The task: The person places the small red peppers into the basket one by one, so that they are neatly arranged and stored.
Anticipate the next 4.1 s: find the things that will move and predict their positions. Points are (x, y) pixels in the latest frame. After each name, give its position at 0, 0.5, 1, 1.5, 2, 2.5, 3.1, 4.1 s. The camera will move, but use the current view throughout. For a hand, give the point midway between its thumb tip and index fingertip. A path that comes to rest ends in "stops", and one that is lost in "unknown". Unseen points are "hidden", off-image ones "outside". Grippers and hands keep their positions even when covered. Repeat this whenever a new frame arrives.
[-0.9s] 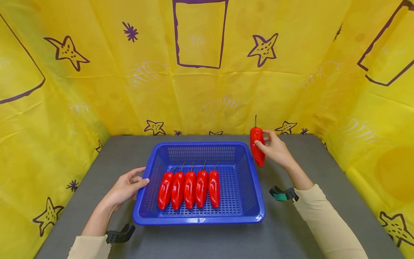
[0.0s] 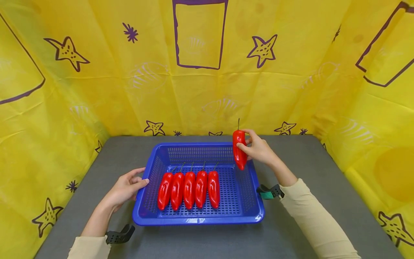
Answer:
small red pepper: (239, 150) (233, 155) (228, 164) (227, 171) (225, 175) (226, 179) (226, 184) (227, 188)
right hand: (237, 138) (230, 144) (224, 154) (223, 160) (221, 165) (221, 170) (222, 175) (223, 181)

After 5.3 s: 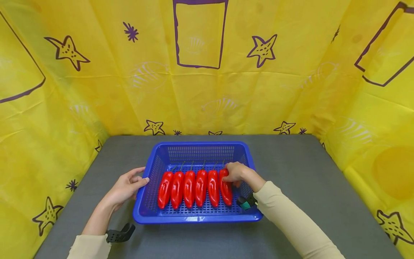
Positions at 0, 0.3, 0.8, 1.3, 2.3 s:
right hand: (221, 177) (221, 177) (221, 176) (221, 174) (224, 162)

